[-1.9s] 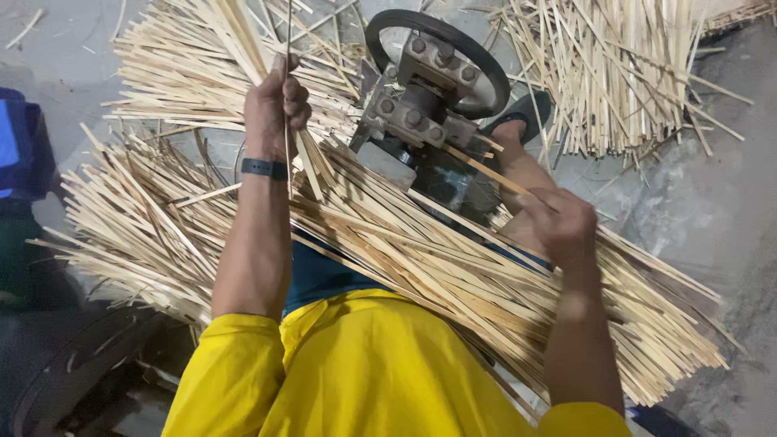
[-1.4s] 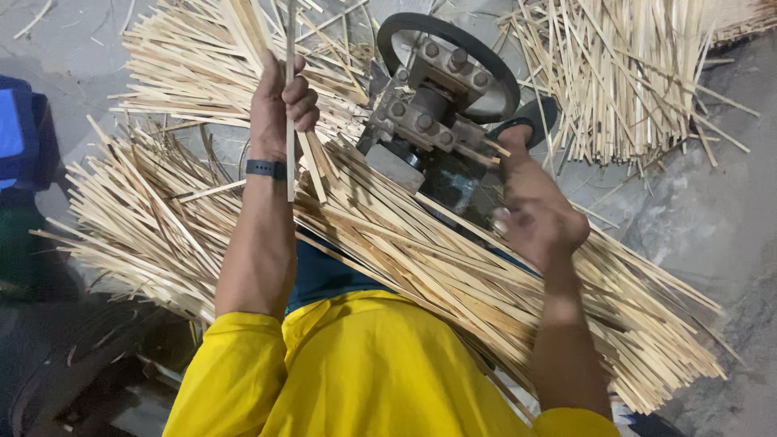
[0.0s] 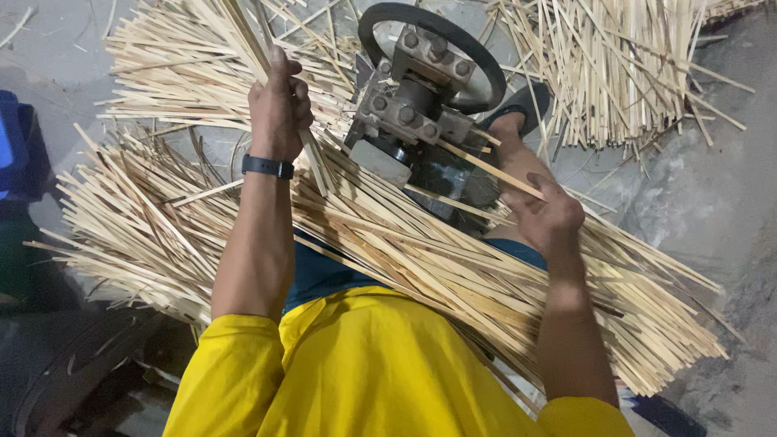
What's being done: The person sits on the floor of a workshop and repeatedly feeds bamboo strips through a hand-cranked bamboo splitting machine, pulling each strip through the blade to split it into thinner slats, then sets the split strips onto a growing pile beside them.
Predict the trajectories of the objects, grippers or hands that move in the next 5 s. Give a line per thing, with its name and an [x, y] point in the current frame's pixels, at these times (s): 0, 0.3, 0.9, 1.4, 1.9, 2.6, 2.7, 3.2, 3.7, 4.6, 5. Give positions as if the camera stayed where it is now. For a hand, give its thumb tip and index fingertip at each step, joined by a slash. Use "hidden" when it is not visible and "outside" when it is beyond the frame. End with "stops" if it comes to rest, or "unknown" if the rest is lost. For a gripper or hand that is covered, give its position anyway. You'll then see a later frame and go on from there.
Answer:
bundle of bamboo strips: [273, 75] [274, 76] [288, 75] [295, 71] [234, 65] [270, 75] [266, 77] [250, 69] [251, 69] [277, 76] [278, 74]
bamboo strip: hidden [514, 220] [498, 175] hidden hidden hidden hidden hidden hidden hidden hidden
bamboo strip: hidden hidden hidden hidden [557, 225] [516, 180] [484, 168] hidden hidden hidden hidden
left hand: [276, 50]/[301, 68] [275, 53]/[298, 67] [316, 62]/[316, 67] [311, 47]/[323, 63] [232, 31]/[258, 46] [299, 53]/[293, 69] [307, 57]/[290, 71] [285, 56]/[289, 57] [265, 45]/[273, 81] [299, 49]/[300, 78] [310, 57]/[306, 65]
right hand: [505, 195]/[529, 178] [495, 221]/[498, 212] [501, 187]/[512, 172] [462, 244]/[469, 219] [554, 223]/[558, 226] [494, 193]/[511, 171] [492, 188]/[511, 165] [524, 219]/[518, 217] [526, 192]/[532, 193] [576, 215]/[582, 217] [530, 195]/[542, 191]

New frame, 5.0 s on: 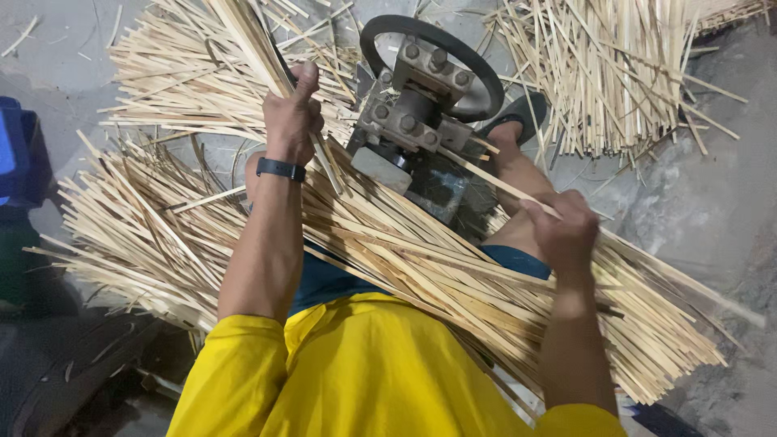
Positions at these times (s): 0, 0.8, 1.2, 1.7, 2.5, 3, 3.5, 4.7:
bundle of bamboo strips: [280, 83] [296, 82] [290, 79] [286, 82] [285, 80] [294, 78] stops
bamboo strip: [589, 229] [592, 218] [573, 216] [512, 187] hidden hidden hidden hidden
bamboo strip: hidden hidden hidden hidden [561, 222] [501, 187] hidden hidden
left hand: [312, 66]/[308, 74] [330, 70]/[322, 74] [328, 71]/[317, 74] [313, 66]/[325, 89] [291, 58]/[319, 69] [312, 55]/[322, 77] stops
right hand: [528, 202]/[540, 199] [538, 196]/[537, 182] [521, 191]/[511, 179] [496, 192]/[508, 177] [555, 212]/[555, 217] [500, 191]/[499, 181] [479, 226]/[478, 224] [494, 222]/[496, 221]

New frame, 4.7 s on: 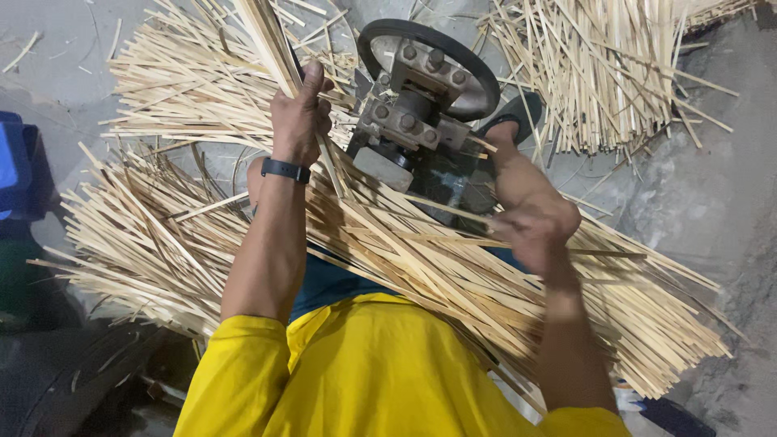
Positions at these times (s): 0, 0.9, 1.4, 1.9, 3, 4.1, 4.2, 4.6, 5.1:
bundle of bamboo strips: [290, 83] [288, 84] [286, 81] [292, 81] [290, 83] [273, 84] [276, 83] [281, 85] [284, 87]
bamboo strip: [522, 231] [498, 170] hidden hidden hidden hidden hidden hidden hidden
bamboo strip: hidden hidden [566, 210] [501, 180] hidden hidden hidden hidden hidden
bamboo strip: hidden hidden hidden hidden hidden [604, 213] [594, 214] [504, 181] hidden
left hand: [313, 63]/[324, 85] [317, 65]/[324, 88] [312, 63]/[319, 82] [324, 66]/[322, 71] [326, 69]/[319, 70] [301, 65]/[304, 71] [303, 65]/[305, 69] [311, 67]/[313, 70] [312, 70]/[313, 71]
right hand: [494, 220]/[496, 219] [448, 234]/[458, 224] [555, 208]/[563, 201] [457, 212]/[463, 202] [492, 195]/[499, 181] [603, 203]/[608, 215] [585, 200]/[592, 213] [459, 215]/[466, 198] [472, 228]/[476, 225]

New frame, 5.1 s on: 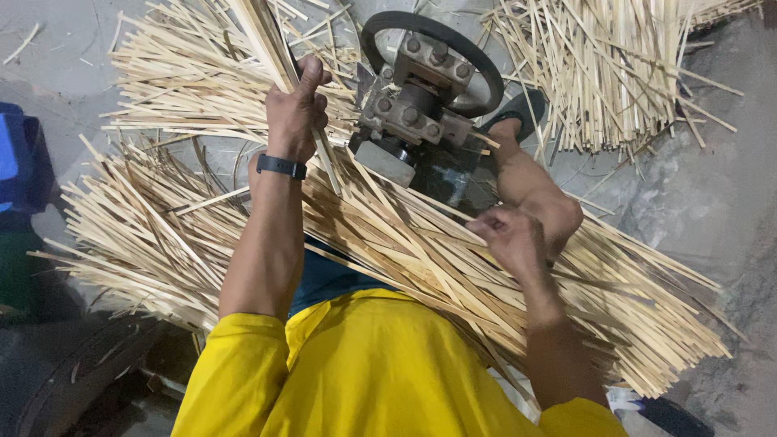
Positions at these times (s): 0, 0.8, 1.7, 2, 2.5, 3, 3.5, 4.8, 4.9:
bamboo strip: [510, 234] [534, 186] hidden hidden hidden hidden hidden hidden hidden
bamboo strip: hidden hidden [556, 245] [572, 229] [512, 177] hidden hidden hidden hidden
bamboo strip: hidden hidden hidden hidden hidden [547, 222] [588, 213] hidden hidden
bamboo strip: hidden hidden hidden hidden hidden hidden hidden [550, 205] [513, 185]
right hand: [473, 225]/[477, 222] [480, 198]/[487, 177] [554, 232]/[557, 231] [573, 224]/[583, 233] [484, 190]/[497, 181] [530, 213]/[530, 218] [571, 212]/[583, 209] [491, 178]/[487, 170] [450, 180]/[458, 158]

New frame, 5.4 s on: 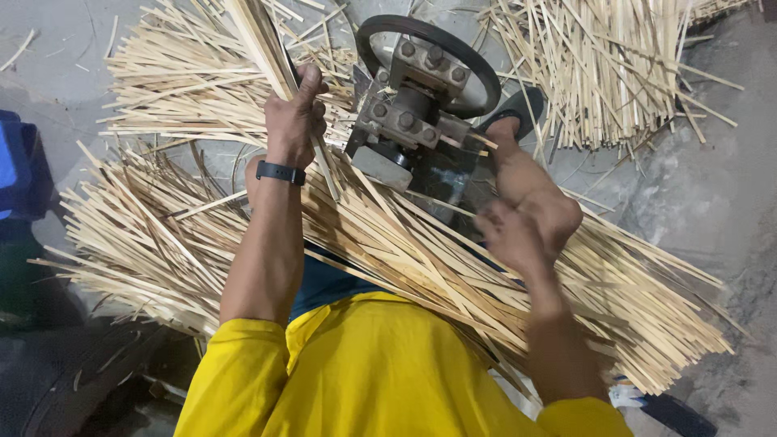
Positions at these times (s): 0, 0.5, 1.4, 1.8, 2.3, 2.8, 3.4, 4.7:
bamboo strip: [510, 228] [600, 225] hidden hidden hidden hidden hidden hidden
bamboo strip: hidden hidden [515, 235] [535, 235] [561, 208] hidden hidden hidden
bamboo strip: hidden hidden hidden hidden hidden [510, 233] [547, 199] hidden
left hand: [314, 70]/[314, 75] [320, 68]/[315, 67] [298, 61]/[320, 66] [304, 63]/[323, 66] [314, 64]/[323, 91] [311, 64]/[320, 94] [319, 67]/[317, 75] [317, 67]/[315, 67]
right hand: [482, 223]/[486, 219] [523, 187]/[527, 188] [485, 229]/[482, 222] [519, 231]/[522, 226] [516, 194]/[520, 181] [482, 222]/[490, 223] [494, 185]/[503, 172] [600, 219]/[609, 224]

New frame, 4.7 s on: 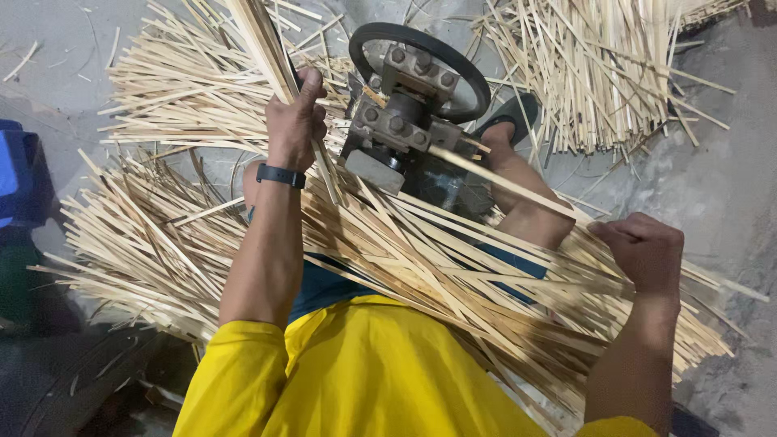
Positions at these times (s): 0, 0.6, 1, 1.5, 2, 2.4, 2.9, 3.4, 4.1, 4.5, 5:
bundle of bamboo strips: [285, 90] [283, 89] [294, 88] [285, 90] [290, 87] [279, 76] [254, 77] [275, 85] [278, 86] [279, 90] [272, 91]
bamboo strip: [595, 225] [516, 173] hidden hidden hidden hidden hidden hidden hidden hidden hidden
bamboo strip: hidden hidden [519, 238] [583, 216] [498, 184] hidden hidden hidden hidden hidden hidden
bamboo strip: hidden hidden hidden hidden hidden [548, 224] [552, 220] [548, 207] [495, 178] hidden hidden
bamboo strip: hidden hidden hidden hidden hidden hidden hidden hidden hidden [529, 235] [583, 219]
left hand: [314, 74]/[312, 75] [314, 78]/[313, 77] [325, 77]/[323, 77] [316, 78]/[313, 76] [322, 77]/[318, 71] [302, 61]/[312, 77] [269, 56]/[285, 61] [298, 67]/[301, 91] [298, 71]/[308, 99] stops
right hand: [595, 221]/[604, 227] [451, 211]/[457, 204] [487, 228]/[493, 225] [576, 209]/[576, 218] [465, 208]/[467, 197] [528, 214]/[529, 220] [482, 190]/[482, 171] [494, 184]/[485, 173] [506, 199]/[519, 187] [510, 226]/[513, 234] [599, 219]/[602, 221]

